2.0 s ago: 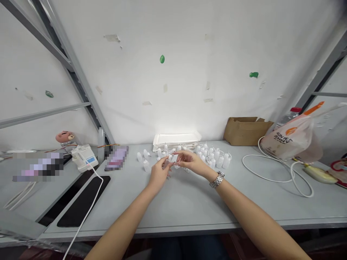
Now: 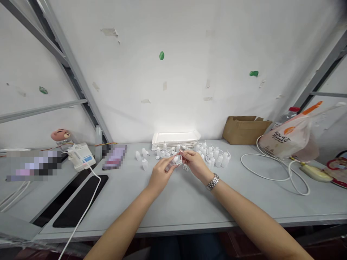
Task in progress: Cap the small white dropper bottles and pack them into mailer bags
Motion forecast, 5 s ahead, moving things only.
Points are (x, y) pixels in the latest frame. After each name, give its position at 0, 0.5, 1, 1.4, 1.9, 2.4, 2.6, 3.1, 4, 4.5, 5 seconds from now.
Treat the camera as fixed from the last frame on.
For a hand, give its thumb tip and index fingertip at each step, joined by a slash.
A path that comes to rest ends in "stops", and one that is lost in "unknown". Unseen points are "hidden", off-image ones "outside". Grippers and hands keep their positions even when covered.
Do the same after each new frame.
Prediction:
small white dropper bottle: (176, 160) (176, 161) (176, 161) (176, 159) (178, 163) (178, 163) (178, 163) (174, 164) (172, 158) (188, 161) (190, 162)
left hand: (176, 165)/(176, 157) (175, 165)/(177, 157) (176, 165)/(177, 157) (176, 165)/(177, 156) (172, 163)/(171, 156) (170, 163)/(172, 160) (169, 163)/(170, 159) (172, 167)/(171, 163) (170, 161)/(170, 157) (175, 165)/(174, 160) (173, 166)/(174, 164)
right hand: (181, 151)/(181, 157) (179, 153)/(181, 160) (179, 154)/(178, 159) (180, 151)/(179, 154) (182, 144)/(183, 148) (181, 145)/(181, 143) (183, 154)/(180, 153) (179, 164)/(174, 162) (180, 152)/(180, 157) (188, 145)/(190, 150) (191, 149)/(193, 153)

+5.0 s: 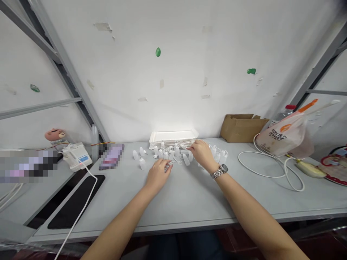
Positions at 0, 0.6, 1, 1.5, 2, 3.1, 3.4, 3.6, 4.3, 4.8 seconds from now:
small white dropper bottle: hidden hidden hidden (214, 151) (168, 159) (170, 158) (170, 160) (171, 160) (172, 160) (170, 158)
left hand: (170, 165)/(171, 163) (170, 165)/(171, 163) (171, 165)/(172, 164) (170, 164)/(171, 163) (172, 162)/(172, 156) (172, 161)/(171, 158) (173, 163)/(173, 160) (174, 163)/(174, 160) (173, 162)/(176, 161) (172, 160)/(167, 154)
right hand: (189, 148)/(191, 151) (188, 144)/(190, 147) (217, 140)/(216, 140) (217, 145)/(214, 146) (171, 154)/(166, 150) (177, 153)/(179, 155) (175, 155)/(177, 156) (174, 155)/(177, 154) (174, 160)/(172, 157) (175, 153)/(171, 154)

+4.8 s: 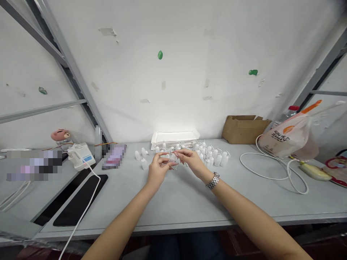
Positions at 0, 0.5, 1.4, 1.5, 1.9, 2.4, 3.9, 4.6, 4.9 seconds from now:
small white dropper bottle: (172, 158) (173, 158) (174, 159) (173, 159) (172, 159) (172, 157) (170, 200) (173, 163) (173, 163)
left hand: (174, 161)/(168, 154) (174, 162)/(172, 150) (176, 161)/(172, 146) (175, 161)/(171, 147) (173, 162)/(173, 152) (173, 161)/(174, 153) (167, 199)/(182, 200) (174, 160)/(177, 157) (175, 160)/(176, 157)
right hand: (176, 154)/(173, 154) (175, 157)/(174, 159) (177, 156)/(173, 161) (176, 155)/(172, 160) (174, 157)/(172, 157) (181, 147)/(176, 153) (150, 153)/(147, 153) (186, 145)/(185, 144) (186, 147)/(186, 149)

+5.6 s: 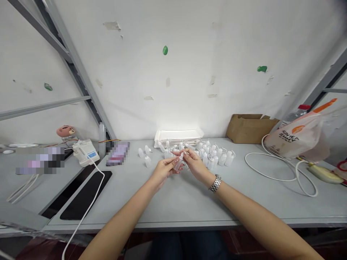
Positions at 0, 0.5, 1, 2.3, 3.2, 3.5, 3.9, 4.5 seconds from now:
small white dropper bottle: (178, 162) (179, 162) (180, 164) (181, 166) (179, 166) (172, 153) (167, 151) (173, 156)
left hand: (180, 159)/(182, 157) (180, 159)/(182, 157) (182, 161)/(184, 164) (183, 164)/(185, 167) (181, 168)/(181, 163) (174, 155)/(173, 149) (168, 151)/(166, 147) (175, 157)/(174, 151)
right hand: (184, 152)/(182, 155) (183, 153)/(181, 154) (185, 156)/(182, 157) (186, 161)/(185, 161) (180, 158)/(186, 164) (185, 150)/(182, 146) (181, 159)/(179, 157) (188, 148)/(184, 151)

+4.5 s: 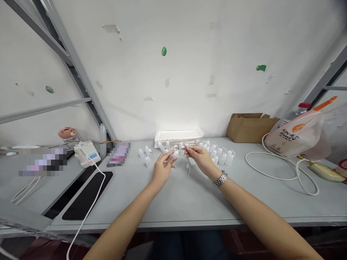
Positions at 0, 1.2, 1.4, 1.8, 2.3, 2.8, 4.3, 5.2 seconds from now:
small white dropper bottle: (173, 156) (177, 159) (177, 159) (177, 159) (177, 159) (177, 159) (186, 157) (187, 158)
left hand: (175, 157)/(175, 151) (179, 162)/(180, 154) (179, 162)/(180, 154) (179, 162)/(180, 154) (178, 162)/(180, 154) (178, 162)/(180, 154) (172, 161)/(175, 156) (173, 162)/(176, 159)
right hand: (187, 148)/(184, 151) (186, 151)/(188, 155) (186, 150)/(187, 155) (186, 150)/(187, 155) (186, 150)/(186, 154) (185, 150)/(186, 155) (187, 150)/(186, 152) (215, 131)/(214, 127)

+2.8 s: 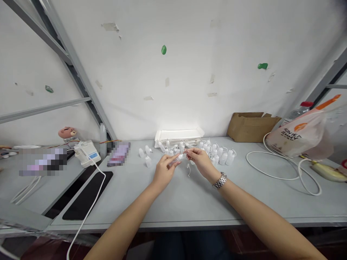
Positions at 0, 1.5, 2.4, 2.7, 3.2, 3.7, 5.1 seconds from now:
small white dropper bottle: (177, 159) (187, 157) (187, 158) (187, 158) (187, 158) (187, 158) hidden
small white dropper bottle: (142, 152) (142, 152) (142, 152) (142, 152) (142, 152) hidden (161, 146)
left hand: (179, 162)/(180, 154) (173, 161)/(175, 156) (173, 162)/(176, 159) (173, 161)/(176, 160) (174, 161)/(175, 160) (152, 143)/(152, 137) (160, 141)/(161, 139)
right hand: (185, 150)/(186, 154) (188, 149)/(186, 151) (215, 131)/(215, 126) (230, 126)/(230, 123) (242, 127)/(240, 126) (223, 134)/(223, 126) (194, 164)/(193, 170)

